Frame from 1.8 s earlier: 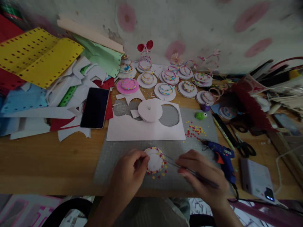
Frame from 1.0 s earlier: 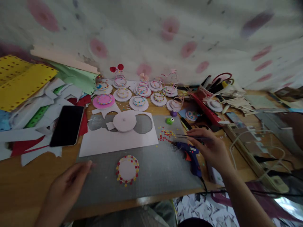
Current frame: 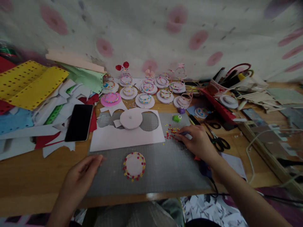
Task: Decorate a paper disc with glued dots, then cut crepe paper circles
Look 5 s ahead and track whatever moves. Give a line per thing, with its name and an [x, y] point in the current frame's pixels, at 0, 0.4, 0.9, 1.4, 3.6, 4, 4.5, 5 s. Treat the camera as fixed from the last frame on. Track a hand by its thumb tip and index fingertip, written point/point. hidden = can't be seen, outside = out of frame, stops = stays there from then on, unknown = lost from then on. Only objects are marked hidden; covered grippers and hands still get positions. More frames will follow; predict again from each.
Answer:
blue tweezers: [184, 134] [193, 135] [172, 184] [146, 193] [92, 212] [107, 222] [104, 220] [105, 217]
blue hot glue gun: [202, 164] [202, 164] [202, 164] [202, 164] [206, 153] [183, 166] [180, 170] [179, 169]
small red paper dot: hidden hidden [131, 161] [109, 173] [101, 166] [119, 172] [120, 177] [119, 176]
left hand: [102, 157]/[103, 158] [104, 159]/[105, 160] [128, 167]/[135, 168] [111, 174]/[115, 183] [100, 180]/[98, 212] [115, 191]/outside [115, 196]/outside [113, 195]/outside
right hand: [176, 134]/[176, 135] [182, 135]/[182, 135] [161, 181]/[153, 179] [135, 205]/[127, 198] [197, 159]/[204, 161] [169, 173]/[190, 166] [161, 177]/[186, 172] [163, 175]/[185, 171]

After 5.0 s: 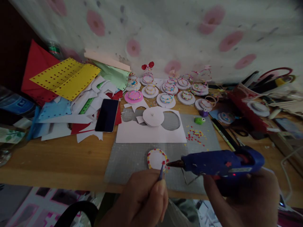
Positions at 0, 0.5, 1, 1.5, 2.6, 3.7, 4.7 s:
blue tweezers: [157, 195] [157, 195] [157, 195] [157, 195] [141, 187] [179, 178] [183, 164]
blue hot glue gun: [225, 165] [223, 164] [223, 164] [223, 164] [219, 158] [217, 156] [217, 156]
small red paper dot: [164, 163] [164, 162] [164, 163] [164, 163] [142, 149] hidden [159, 151]
left hand: [163, 177]/[157, 216] [162, 178]/[157, 216] [164, 177]/[157, 214] [162, 180]/[157, 216] [144, 160]/[144, 190] [171, 179]/[183, 174] [152, 157]/[155, 159]
right hand: [202, 170]/[227, 168] [201, 170]/[222, 168] [200, 169]/[221, 168] [201, 169]/[219, 170] [210, 162]/[224, 164] [187, 176]/[189, 195] [173, 161]/[175, 171]

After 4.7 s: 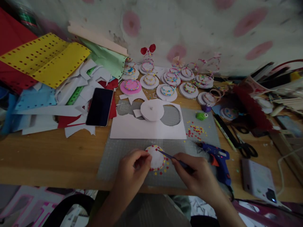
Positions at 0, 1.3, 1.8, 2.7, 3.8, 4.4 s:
blue tweezers: [182, 165] [185, 169] [183, 152] [182, 150] [186, 152] [183, 153]
right hand: [172, 161]/[173, 171] [177, 164]/[174, 168] [175, 152]/[176, 162] [174, 152]/[178, 161] [177, 152]/[181, 162] [174, 153]/[179, 163]

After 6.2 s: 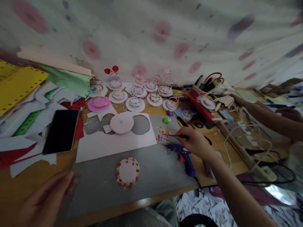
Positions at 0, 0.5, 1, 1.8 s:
blue tweezers: [183, 136] [179, 133] [184, 131] [178, 144]
right hand: [178, 137]/[176, 139] [175, 134]/[172, 136] [176, 131]/[176, 133] [172, 149]/[171, 145]

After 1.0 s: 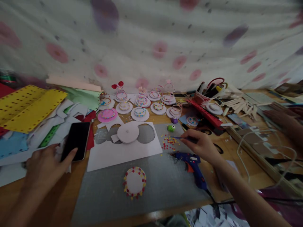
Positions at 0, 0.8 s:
blue tweezers: [188, 139] [182, 152]
left hand: [78, 148]/[61, 148] [91, 136]/[72, 137]
right hand: [180, 138]/[181, 141] [176, 157]/[175, 154]

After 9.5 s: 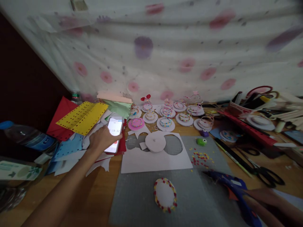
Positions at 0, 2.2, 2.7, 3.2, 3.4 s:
blue tweezers: hidden hidden [218, 216] outside outside
smartphone: [114, 133] [93, 137] stops

